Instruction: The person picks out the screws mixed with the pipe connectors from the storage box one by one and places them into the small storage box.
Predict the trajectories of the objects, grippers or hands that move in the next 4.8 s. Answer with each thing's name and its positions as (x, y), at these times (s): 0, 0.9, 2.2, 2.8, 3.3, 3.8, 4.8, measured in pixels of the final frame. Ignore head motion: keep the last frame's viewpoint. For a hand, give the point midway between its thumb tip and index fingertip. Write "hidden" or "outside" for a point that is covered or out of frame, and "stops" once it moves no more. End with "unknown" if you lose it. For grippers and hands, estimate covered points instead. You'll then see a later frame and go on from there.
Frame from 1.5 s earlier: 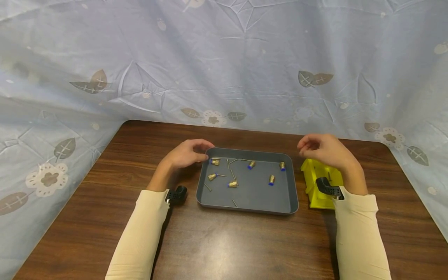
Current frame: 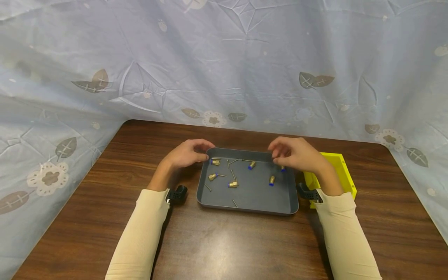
thin metal screw: (234, 203) (234, 203) (234, 203) (234, 203) (234, 203) (234, 203) (245, 189)
right hand: (264, 156) (248, 158) (229, 176) (228, 190) (227, 191) (228, 200) (241, 187)

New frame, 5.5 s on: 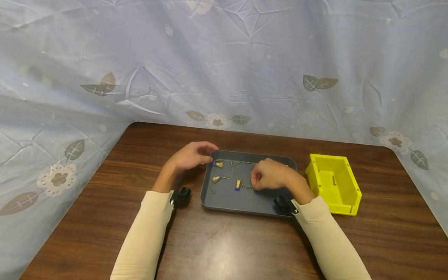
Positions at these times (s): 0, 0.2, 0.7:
thin metal screw: (250, 187) (250, 186) (254, 175)
right hand: (247, 185) (247, 182) (250, 174)

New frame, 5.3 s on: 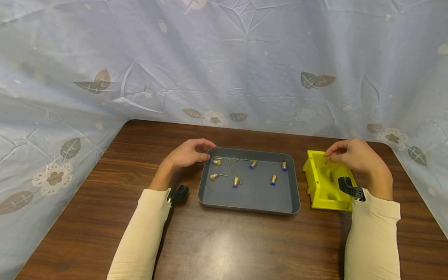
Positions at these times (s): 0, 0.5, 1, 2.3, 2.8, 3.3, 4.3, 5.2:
right hand: (317, 157) (317, 156) (309, 150) (269, 144) (251, 146) (238, 154) (232, 164) (232, 175)

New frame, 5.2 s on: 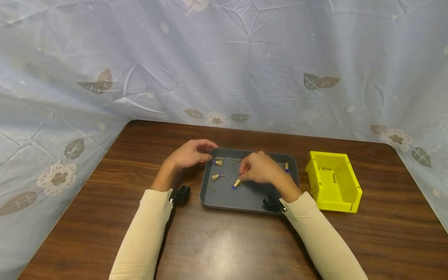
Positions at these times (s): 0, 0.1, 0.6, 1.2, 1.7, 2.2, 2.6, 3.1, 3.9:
thin metal screw: (242, 183) (242, 183) (242, 184) (247, 181) (248, 180) (245, 178) (248, 174) (263, 164) (299, 156)
right hand: (233, 176) (234, 177) (235, 180) (239, 178) (242, 179) (243, 178) (247, 171) (261, 163) (295, 156)

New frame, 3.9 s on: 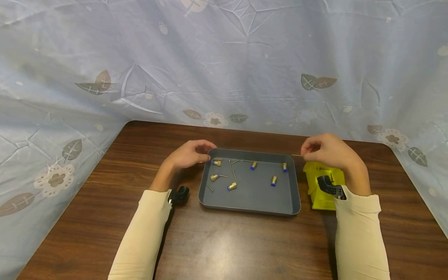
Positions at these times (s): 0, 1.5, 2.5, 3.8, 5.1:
thin metal screw: (297, 156) (326, 162) (323, 168) stops
right hand: (293, 156) (316, 160) (313, 154) (275, 141) (239, 154)

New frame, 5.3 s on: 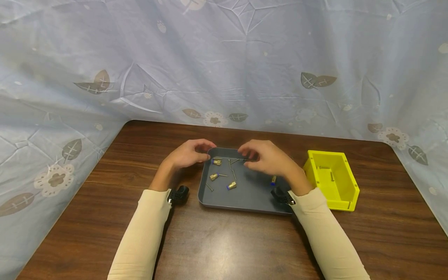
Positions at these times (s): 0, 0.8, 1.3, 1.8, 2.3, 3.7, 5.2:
thin metal screw: (234, 175) (234, 175) (234, 175) (234, 174) (240, 175) (246, 173) (284, 155)
right hand: (235, 157) (230, 171) (231, 171) (229, 170) (233, 174) (245, 172) (281, 156)

